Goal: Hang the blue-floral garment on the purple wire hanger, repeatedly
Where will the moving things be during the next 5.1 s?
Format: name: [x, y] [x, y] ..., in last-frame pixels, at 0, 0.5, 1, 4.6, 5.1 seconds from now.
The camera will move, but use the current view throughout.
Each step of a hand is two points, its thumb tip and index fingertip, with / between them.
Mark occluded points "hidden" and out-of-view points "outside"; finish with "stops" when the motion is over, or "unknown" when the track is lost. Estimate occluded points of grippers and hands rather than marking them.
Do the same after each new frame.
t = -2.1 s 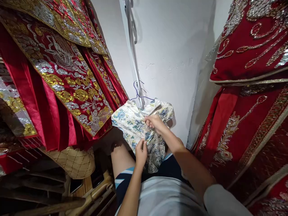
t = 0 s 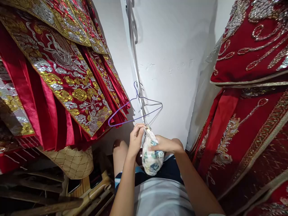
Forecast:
white blue-floral garment: [152, 153] [144, 144] [142, 138] [148, 129] [150, 131]
purple wire hanger: [136, 109] [136, 109] [142, 104] [153, 97] [144, 105]
left hand: [145, 129]/[147, 128] [131, 146]/[127, 149] [121, 121]/[120, 122] [111, 121]/[122, 117] [141, 140]/[137, 135]
right hand: [148, 148]/[145, 142] [153, 113]/[149, 111] [153, 113]/[154, 116] [186, 101]/[184, 105] [180, 120]/[181, 118]

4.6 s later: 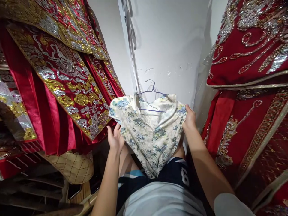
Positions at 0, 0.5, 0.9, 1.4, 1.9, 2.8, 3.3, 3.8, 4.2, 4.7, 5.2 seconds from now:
white blue-floral garment: [148, 132] [150, 134] [139, 135] [145, 131] [144, 132] [145, 129] [154, 132] [154, 153] [152, 149] [142, 144] [146, 143]
purple wire hanger: [152, 101] [143, 109] [140, 108] [140, 108] [140, 108] [140, 108] [140, 108] [140, 108] [140, 108] [140, 108] [147, 107]
left hand: [112, 124]/[123, 121] [142, 143]/[138, 138] [141, 144]/[137, 138] [148, 147]/[149, 146] [147, 148]/[148, 149] unknown
right hand: [185, 103]/[183, 107] [179, 122]/[180, 120] [148, 141]/[151, 148] [147, 143]/[147, 148] [144, 106]/[144, 109] [149, 133]/[151, 138] [164, 135]/[165, 138] [157, 131]/[150, 132] [151, 129]/[152, 130] [153, 119]/[154, 121] [156, 118]/[161, 121]

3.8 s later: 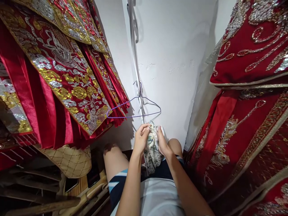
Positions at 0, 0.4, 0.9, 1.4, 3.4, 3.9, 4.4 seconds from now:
white blue-floral garment: [152, 150] [151, 146] [141, 140] [145, 140] hidden hidden [135, 133]
purple wire hanger: [136, 107] [136, 107] [136, 107] [147, 104] hidden hidden [139, 102]
left hand: [150, 128]/[151, 125] [145, 144]/[144, 149] [114, 133]/[111, 135] [123, 110]/[124, 113] unknown
right hand: [156, 128]/[149, 129] [151, 125]/[152, 126] [152, 116]/[154, 118] [156, 115]/[160, 118] [179, 131]/[148, 146] [174, 125]/[166, 134] [145, 139]/[147, 145]

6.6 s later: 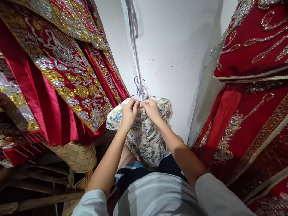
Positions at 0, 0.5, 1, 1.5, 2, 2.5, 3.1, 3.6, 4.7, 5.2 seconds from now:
white blue-floral garment: [143, 131] [146, 128] [156, 143] [151, 142] [141, 130] [147, 131] [151, 126] [148, 127] [148, 126] [150, 128]
purple wire hanger: [140, 98] [140, 98] [140, 98] [140, 98] [141, 102] [141, 101] [141, 96] [140, 97] [149, 96] [139, 103]
right hand: [141, 104]/[140, 108] [146, 127]/[147, 132] [153, 124]/[147, 129] [155, 118]/[153, 116] [156, 108]/[161, 110] [161, 106]/[169, 93] [168, 98]/[169, 99] unknown

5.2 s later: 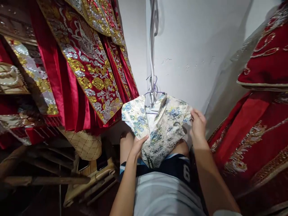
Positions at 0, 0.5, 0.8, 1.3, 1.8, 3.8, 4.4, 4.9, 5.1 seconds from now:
white blue-floral garment: [158, 127] [149, 123] [149, 123] [147, 124] [151, 122] [159, 123] [160, 149] [161, 144] [152, 136]
left hand: [149, 136]/[145, 130] [159, 138]/[154, 131] [158, 139]/[154, 132] [147, 135]/[142, 131] [156, 139]/[158, 140] [135, 122]/[136, 122] [164, 123]/[165, 126] [148, 143]/[147, 147] [130, 130]/[129, 134]
right hand: [190, 112]/[191, 112] [158, 135]/[162, 143] [159, 138]/[161, 142] [159, 135]/[160, 141] [156, 131]/[155, 136] [163, 136]/[165, 142] [159, 133]/[157, 130] [175, 122]/[176, 119] [164, 109]/[161, 106]

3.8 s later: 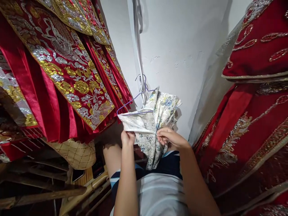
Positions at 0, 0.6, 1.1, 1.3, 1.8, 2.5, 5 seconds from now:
white blue-floral garment: [152, 123] [154, 150] [155, 144] [146, 136] [145, 135] [154, 131] [137, 131]
purple wire hanger: [140, 103] [140, 103] [140, 103] [140, 103] [150, 99] [151, 96] hidden
left hand: [128, 124]/[129, 123] [156, 123]/[158, 125] [142, 144]/[142, 148] [123, 132]/[123, 136] [113, 114]/[116, 117] [128, 101]/[131, 102] unknown
right hand: [156, 135]/[159, 142] [152, 133]/[150, 130] [167, 121]/[168, 118] [156, 108]/[153, 105] [158, 111]/[157, 112] [175, 103]/[175, 96] [160, 124]/[155, 131]

